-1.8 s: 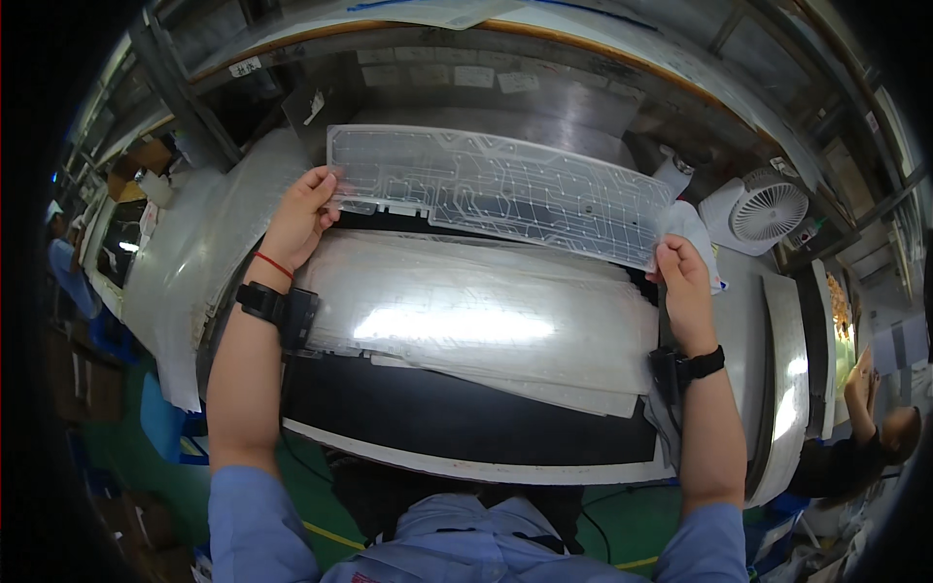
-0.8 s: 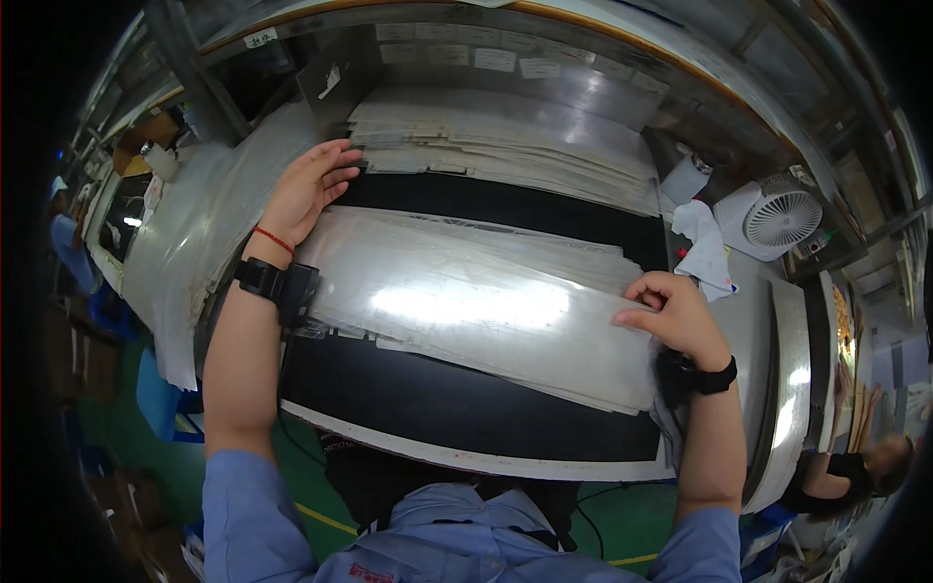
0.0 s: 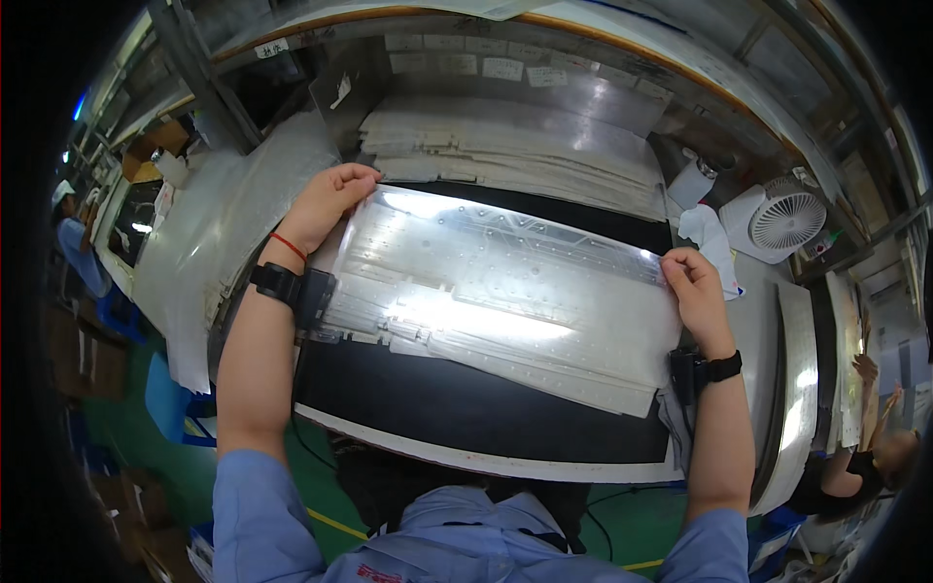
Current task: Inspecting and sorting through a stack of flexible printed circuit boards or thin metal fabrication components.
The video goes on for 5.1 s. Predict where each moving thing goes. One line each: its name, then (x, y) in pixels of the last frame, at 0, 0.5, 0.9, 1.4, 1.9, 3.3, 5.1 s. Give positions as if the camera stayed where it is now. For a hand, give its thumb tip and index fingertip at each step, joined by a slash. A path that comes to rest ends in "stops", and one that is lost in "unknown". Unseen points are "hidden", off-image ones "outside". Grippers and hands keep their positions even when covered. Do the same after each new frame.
clear printed circuit sheet: (503, 265) (519, 224) (518, 150) (516, 142) (516, 142) (516, 142) hidden
clear printed circuit sheet: hidden (499, 302) (499, 302) (504, 285) (515, 242) (512, 229) (515, 143)
left hand: (371, 180)/(382, 178) (377, 180)/(387, 187) (346, 155)/(360, 148) (352, 157)/(369, 153) (376, 180)/(390, 185) (358, 174)/(366, 167) (346, 154)/(366, 158)
right hand: (665, 264)/(662, 266) (676, 251)/(669, 255) (663, 268)/(663, 248) (659, 277)/(655, 270) (664, 263)/(658, 258) (678, 258)/(674, 244) (657, 286)/(652, 273)

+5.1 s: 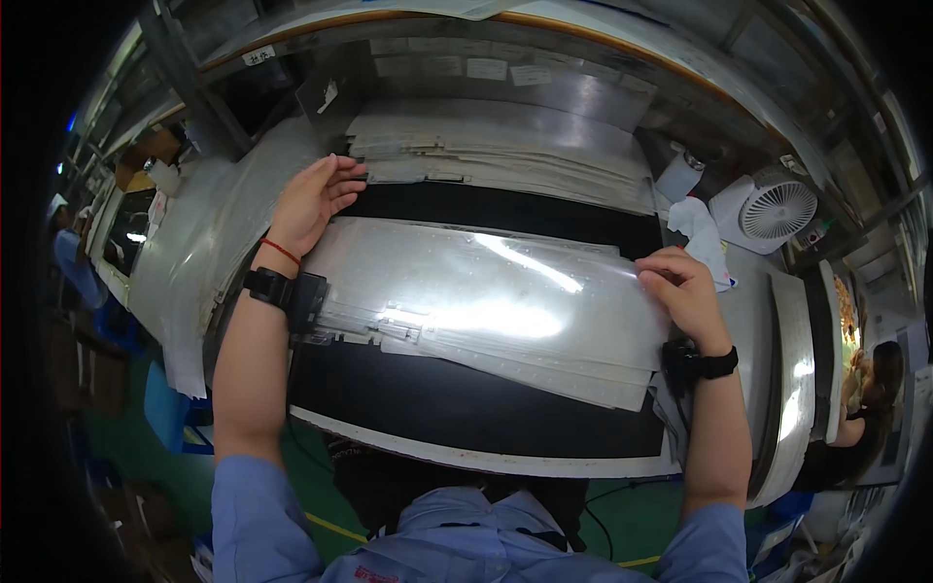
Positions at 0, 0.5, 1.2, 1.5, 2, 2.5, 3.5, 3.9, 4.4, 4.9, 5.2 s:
clear printed circuit sheet: (488, 280) (499, 226) (505, 189) (502, 140) (502, 140) (502, 140) hidden hidden hidden hidden hidden
clear printed circuit sheet: hidden (489, 297) (489, 297) (489, 288) (499, 254) (511, 205) (501, 142) (501, 142) hidden hidden hidden
clear printed circuit sheet: hidden hidden hidden hidden hidden (489, 298) (497, 277) (500, 226) (512, 193) (513, 222) (513, 218)
left hand: (333, 158)/(353, 161) (363, 182)/(376, 188) (336, 160)/(349, 158) (329, 154)/(345, 146) (353, 171)/(373, 175) (349, 169)/(361, 172) (344, 162)/(364, 160) (364, 182)/(377, 184) (347, 167)/(359, 167) (352, 178)/(363, 167) (352, 176)/(362, 162)
right hand: (646, 279)/(641, 266) (651, 260)/(649, 244) (660, 249)/(652, 238) (642, 287)/(637, 266) (656, 259)/(652, 251) (666, 245)/(656, 249) (653, 265)/(649, 257) (658, 257)/(653, 247) (669, 247)/(660, 249) (684, 255)/(678, 243) (686, 252)/(679, 240)

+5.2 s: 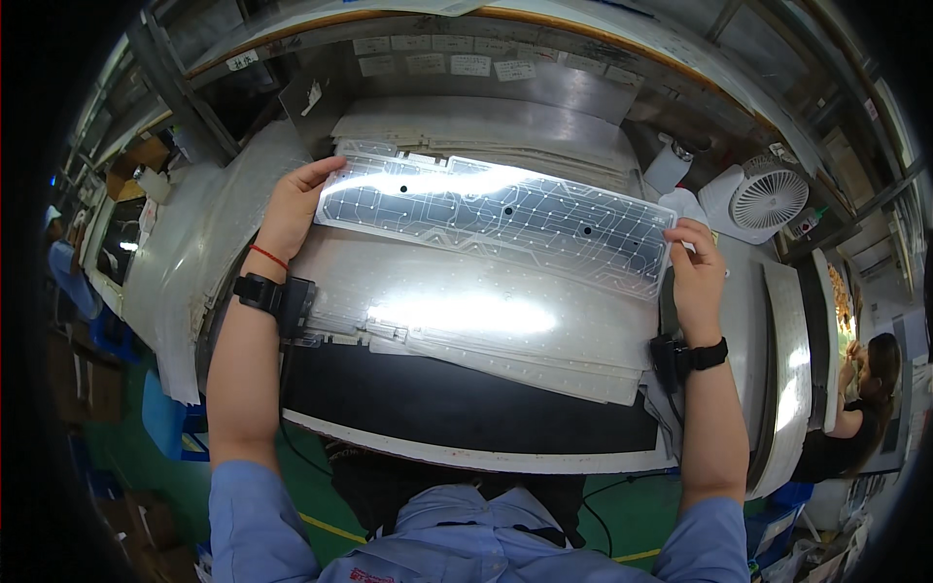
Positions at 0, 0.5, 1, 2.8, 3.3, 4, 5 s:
clear printed circuit sheet: (499, 214) (497, 187) (481, 187) hidden hidden hidden hidden
clear printed circuit sheet: (475, 294) (475, 294) (475, 289) (494, 189) (478, 152) (484, 137) hidden
clear printed circuit sheet: hidden hidden hidden (476, 289) (474, 285) (488, 219) (485, 187)
left hand: (336, 178)/(346, 163) (331, 170)/(343, 170) (331, 172)/(341, 171) (329, 168)/(342, 170) (317, 165)/(331, 159) (347, 182)/(361, 189) (329, 168)/(340, 169)
right hand: (674, 243)/(668, 231) (653, 240)/(647, 246) (636, 274)/(636, 264) (647, 247)/(643, 239) (630, 277)/(626, 268) (644, 253)/(638, 243) (630, 280)/(625, 262)

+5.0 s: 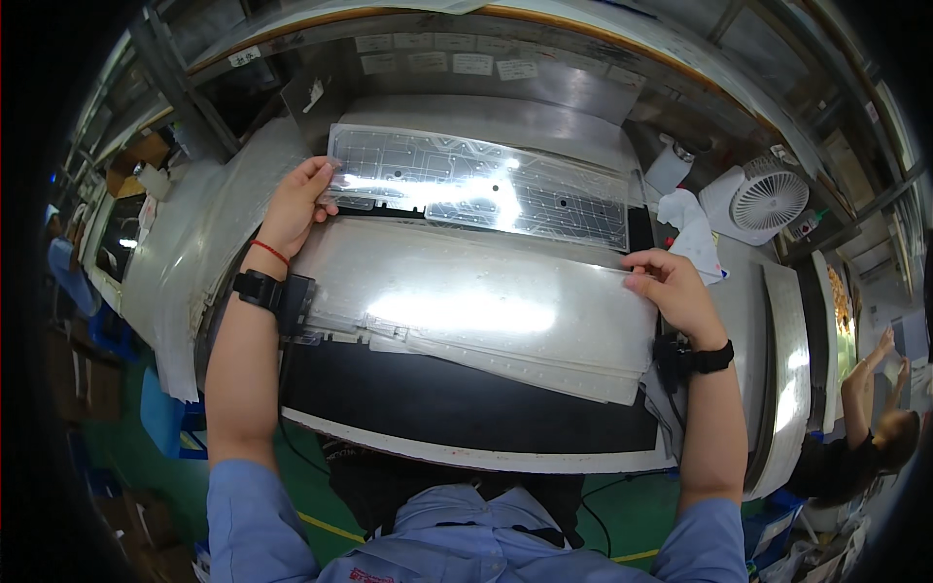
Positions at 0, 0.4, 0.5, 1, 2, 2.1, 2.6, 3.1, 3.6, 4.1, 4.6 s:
clear printed circuit sheet: (485, 185) (485, 136) (485, 136) (485, 136) (485, 136) (485, 136) hidden hidden hidden hidden hidden
clear printed circuit sheet: (474, 286) (480, 277) (483, 264) (492, 201) (491, 223) (494, 214) (486, 188) (486, 135) (486, 135) hidden hidden
clear printed circuit sheet: hidden hidden hidden (475, 293) (475, 293) (475, 293) (474, 287) (482, 277) (495, 216) (496, 195) (493, 191)
left hand: (328, 165)/(340, 167) (318, 155)/(336, 147) (327, 162)/(348, 160) (329, 168)/(343, 171) (334, 176)/(344, 159) (333, 173)/(343, 163) (334, 170)/(344, 170) (323, 159)/(339, 151) (339, 173)/(351, 177) (329, 168)/(343, 171) (321, 164)/(335, 165)
right hand: (630, 280)/(625, 262) (642, 257)/(635, 254) (645, 254)/(637, 251) (649, 244)/(643, 244) (661, 241)/(653, 234) (661, 239)/(651, 236) (630, 279)/(627, 252) (643, 256)/(638, 253) (654, 242)/(646, 240) stops

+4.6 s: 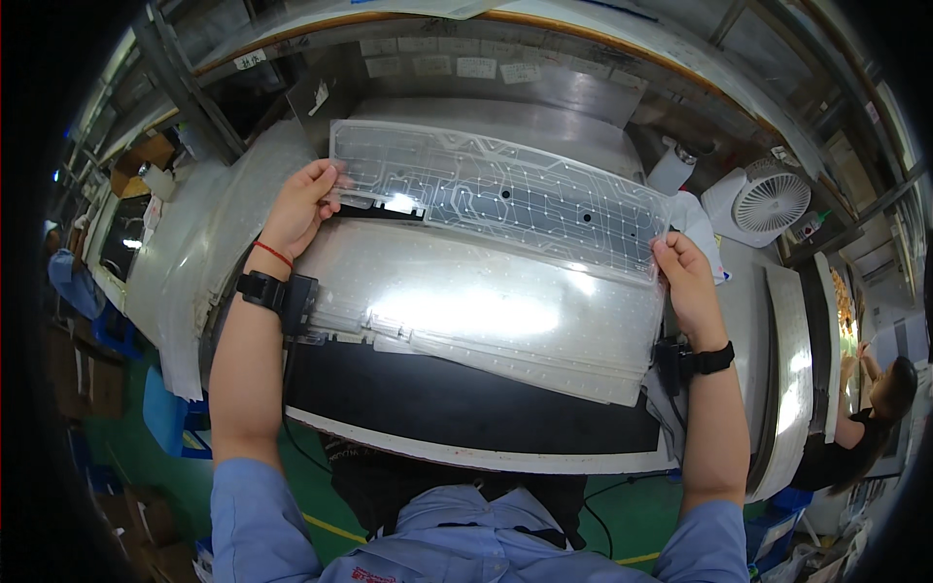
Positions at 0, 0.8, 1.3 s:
clear printed circuit sheet: (499, 192) (410, 63) (430, 11)
left hand: (328, 165)/(342, 166) (189, 106)/(205, 96) (192, 68)/(206, 59)
right hand: (661, 241)/(650, 248) (666, 237)/(642, 238) (635, 280)/(631, 257)

